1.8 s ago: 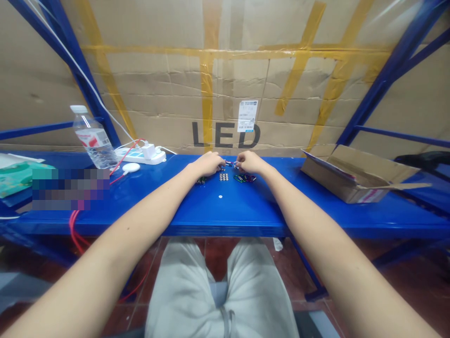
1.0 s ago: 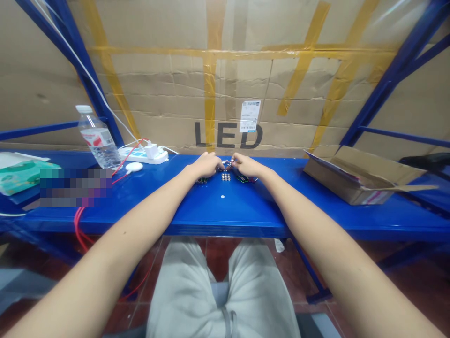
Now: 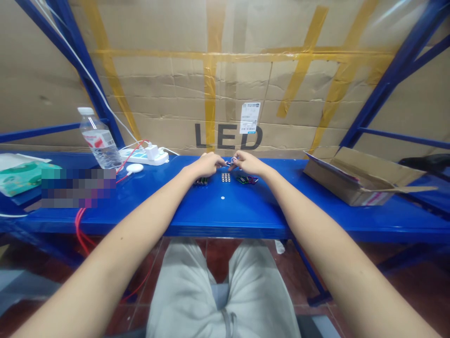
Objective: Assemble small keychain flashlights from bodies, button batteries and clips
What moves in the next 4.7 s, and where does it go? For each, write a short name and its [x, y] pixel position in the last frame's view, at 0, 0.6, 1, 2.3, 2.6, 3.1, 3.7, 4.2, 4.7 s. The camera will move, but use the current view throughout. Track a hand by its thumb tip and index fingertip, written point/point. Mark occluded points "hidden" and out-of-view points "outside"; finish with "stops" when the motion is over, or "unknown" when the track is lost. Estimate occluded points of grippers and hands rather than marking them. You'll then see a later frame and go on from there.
left hand: [217, 166]/[226, 167] [185, 172]/[184, 169] [188, 177]/[187, 176] [188, 177]/[190, 175] [186, 177]/[191, 174] [190, 178]/[194, 175] [229, 163]/[226, 158] [224, 157]/[225, 157] [226, 158]/[226, 157]
right hand: [232, 160]/[233, 162] [235, 159]/[236, 160] [235, 159]/[236, 161] [234, 160]/[236, 162] [234, 160]/[235, 162] [235, 161]/[235, 162] [225, 158]/[230, 160] [230, 161]/[224, 163] [229, 157]/[223, 160]

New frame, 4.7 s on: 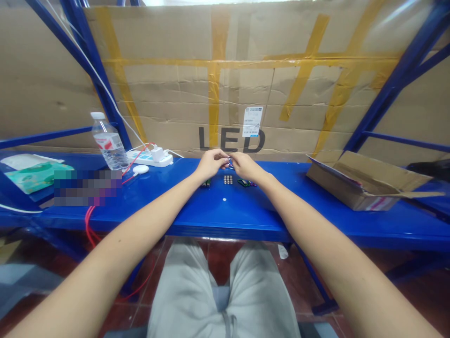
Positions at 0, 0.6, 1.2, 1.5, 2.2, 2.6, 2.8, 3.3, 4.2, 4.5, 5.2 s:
silver carabiner clip with cap: [232, 160] [241, 154] [243, 160] [244, 162] [244, 164] [253, 162] [256, 167] [265, 182] [261, 184] stops
left hand: [228, 160]/[229, 160] [210, 155]/[213, 152] [190, 173]/[192, 171] [193, 173]/[194, 173] [195, 174]/[197, 174] [193, 170]/[193, 170] [193, 173]/[193, 172] [193, 170]/[192, 170] [194, 170]/[192, 170] [194, 170]/[191, 170] [217, 167]/[222, 166]
right hand: [232, 159]/[225, 163] [242, 157]/[238, 159] [243, 162]/[240, 162] [243, 165]/[241, 164] [244, 166]/[241, 165] [256, 168]/[251, 167] [263, 177]/[263, 178] [264, 182]/[268, 183] [264, 187]/[265, 185] [263, 186]/[265, 184] [264, 172]/[263, 173]

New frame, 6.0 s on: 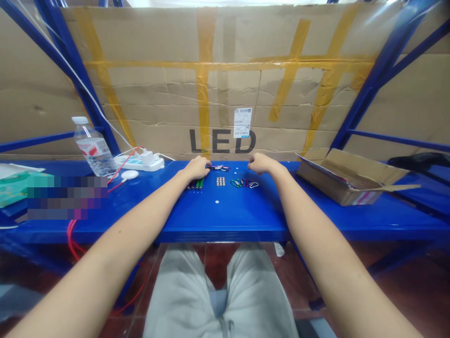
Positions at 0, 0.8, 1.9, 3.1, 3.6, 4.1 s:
black flashlight body: [210, 167] [214, 161] [222, 163] [217, 166] hidden hidden
black carabiner clip with cap: hidden [219, 163] [227, 164] [229, 160] [236, 163] [236, 164]
left hand: [208, 169]/[212, 167] [216, 165]/[218, 163] [220, 162]/[220, 168] [219, 163]/[218, 167] [218, 172]/[220, 176] [218, 173]/[220, 176]
right hand: [251, 170]/[250, 170] [236, 164]/[234, 162] [223, 164]/[230, 169] [230, 160]/[225, 163] [236, 163]/[237, 167] [236, 164]/[237, 169]

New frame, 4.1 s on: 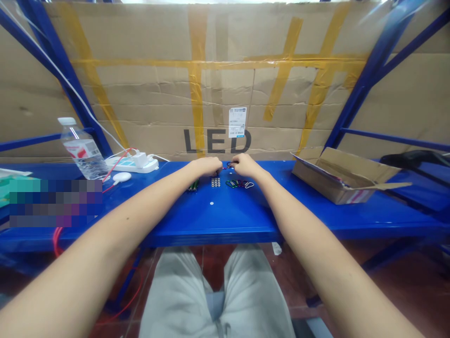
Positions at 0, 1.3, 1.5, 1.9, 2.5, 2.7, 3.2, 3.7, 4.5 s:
black carabiner clip with cap: [231, 164] [222, 166] [220, 167] [223, 166] [223, 166] [223, 163] [221, 161] stops
left hand: [213, 173]/[215, 177] [204, 173]/[213, 175] [204, 174]/[214, 175] [208, 175]/[216, 177] [206, 174]/[215, 177] [209, 169]/[216, 167] [219, 161]/[218, 161] stops
right hand: [231, 165]/[232, 170] [222, 165]/[221, 168] [220, 167]/[221, 170] [222, 167]/[223, 170] [221, 167]/[222, 170] [223, 163]/[222, 166] [219, 162]/[222, 168] [219, 163]/[210, 158] [220, 161]/[213, 160]

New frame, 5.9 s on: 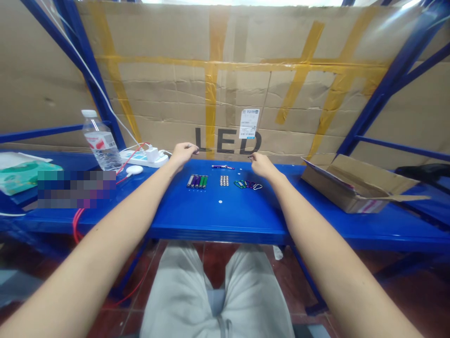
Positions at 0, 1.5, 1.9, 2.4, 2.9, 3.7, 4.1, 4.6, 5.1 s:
black flashlight body: [197, 150] [177, 177] [178, 182] [183, 180] stops
black carabiner clip with cap: [250, 158] [249, 164] [249, 165] stops
left hand: [197, 150]/[199, 150] [178, 180]/[174, 179] [183, 184]/[183, 180] [187, 182]/[187, 175] [190, 180]/[190, 174] [187, 176]/[190, 174] [183, 172]/[186, 171] [184, 175]/[187, 173] [185, 172]/[188, 173]
right hand: [252, 160]/[248, 159] [251, 166]/[248, 168] [250, 167]/[248, 169] [249, 169]/[246, 169] [248, 170]/[245, 170] stops

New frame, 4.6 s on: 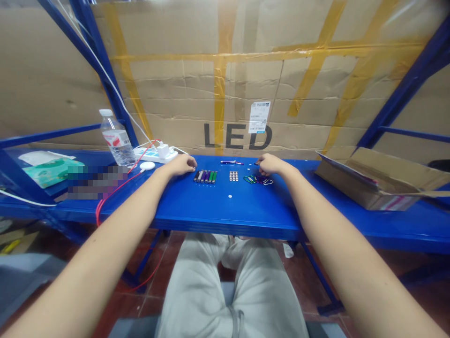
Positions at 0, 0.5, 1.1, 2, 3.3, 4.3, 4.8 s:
black carabiner clip with cap: [258, 163] [258, 163] [259, 163] [267, 171] [281, 183] [274, 182] [273, 181]
purple keychain flashlight: [229, 162] [229, 162] [229, 162] [229, 162] [207, 162] stops
left hand: [193, 170]/[196, 168] [195, 167]/[198, 169] [197, 167]/[200, 167] [196, 168]/[198, 169] [201, 163]/[203, 164] stops
right hand: [260, 168]/[255, 167] [260, 168]/[255, 168] [259, 167]/[255, 167] [267, 171]/[267, 173] [285, 187]/[284, 184] [275, 188]/[273, 180] [275, 188]/[273, 180]

